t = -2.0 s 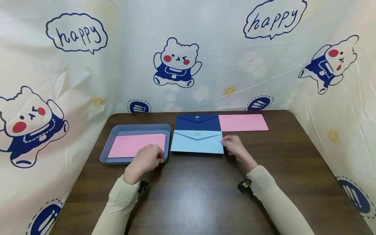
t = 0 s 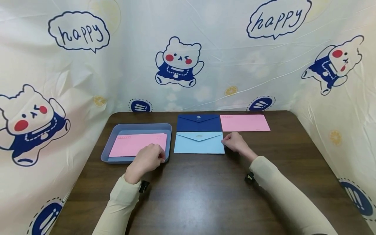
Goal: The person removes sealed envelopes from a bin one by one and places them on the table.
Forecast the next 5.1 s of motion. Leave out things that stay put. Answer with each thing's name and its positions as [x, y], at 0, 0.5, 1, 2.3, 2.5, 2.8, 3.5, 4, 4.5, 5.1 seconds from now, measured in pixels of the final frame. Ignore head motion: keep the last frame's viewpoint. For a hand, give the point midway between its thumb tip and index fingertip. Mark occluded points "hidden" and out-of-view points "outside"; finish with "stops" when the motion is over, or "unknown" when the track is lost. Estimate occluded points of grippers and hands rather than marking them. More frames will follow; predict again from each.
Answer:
right hand: [217, 143] [217, 143] [218, 144] [210, 148] [204, 154] stops

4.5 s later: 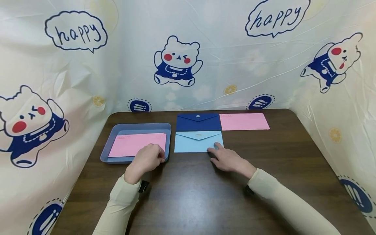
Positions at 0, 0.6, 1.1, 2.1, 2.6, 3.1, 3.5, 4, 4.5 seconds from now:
left hand: [158, 160] [158, 160] [158, 161] [158, 160] [155, 152] [142, 139] [133, 132] [118, 132] [112, 134]
right hand: [204, 155] [204, 156] [204, 156] [199, 150] [194, 144] [184, 132] [174, 127] [162, 129] [156, 136]

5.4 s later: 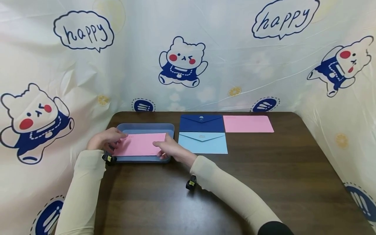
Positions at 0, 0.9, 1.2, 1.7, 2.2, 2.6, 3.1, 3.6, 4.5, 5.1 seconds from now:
pink envelope: [140, 144] [140, 144] [140, 144] [140, 144] [140, 144] [140, 145] [141, 142] [142, 141] [145, 140] [147, 139]
left hand: [119, 138] [120, 139] [120, 139] [120, 140] [120, 140] [120, 140] [119, 137] [115, 134] [114, 133] [129, 137]
right hand: [153, 139] [154, 139] [154, 138] [154, 138] [153, 143] [154, 147] [156, 146] [157, 145] [161, 144] [163, 142]

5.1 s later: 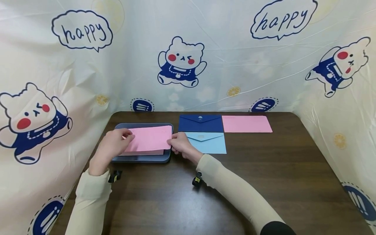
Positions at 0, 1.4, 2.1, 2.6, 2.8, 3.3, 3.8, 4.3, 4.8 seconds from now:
pink envelope: [146, 139] [152, 138] [157, 139] [161, 140] [164, 139] [168, 140] [173, 138] [178, 138] [185, 139]
left hand: [127, 137] [158, 162] stops
right hand: [162, 142] [170, 142] [174, 143] [179, 144] [181, 144] [186, 143] [191, 143] [195, 143] [203, 144]

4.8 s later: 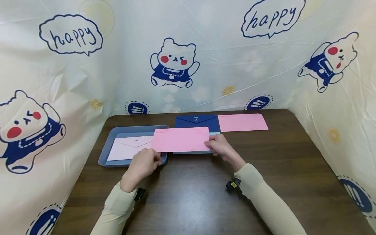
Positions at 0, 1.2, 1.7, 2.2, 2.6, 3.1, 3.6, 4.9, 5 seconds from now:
pink envelope: [181, 140] [199, 140] [205, 141] [211, 142] [215, 141] [222, 141] [225, 142] [238, 143] [239, 143]
right hand: [199, 144] [218, 145] [223, 146] [229, 148] [233, 148] [241, 148] [244, 150] [257, 151] [258, 151]

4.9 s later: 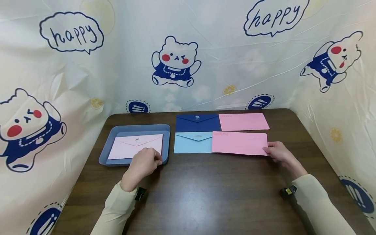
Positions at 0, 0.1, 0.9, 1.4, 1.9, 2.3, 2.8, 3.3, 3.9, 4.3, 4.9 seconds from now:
pink envelope: [240, 143] [241, 142] [250, 142] [252, 143] [253, 144] [251, 145] [251, 145] [251, 144] stops
right hand: [259, 151] [260, 151] [269, 150] [272, 150] [272, 151] [272, 148] [274, 144] [257, 148] [251, 155] stops

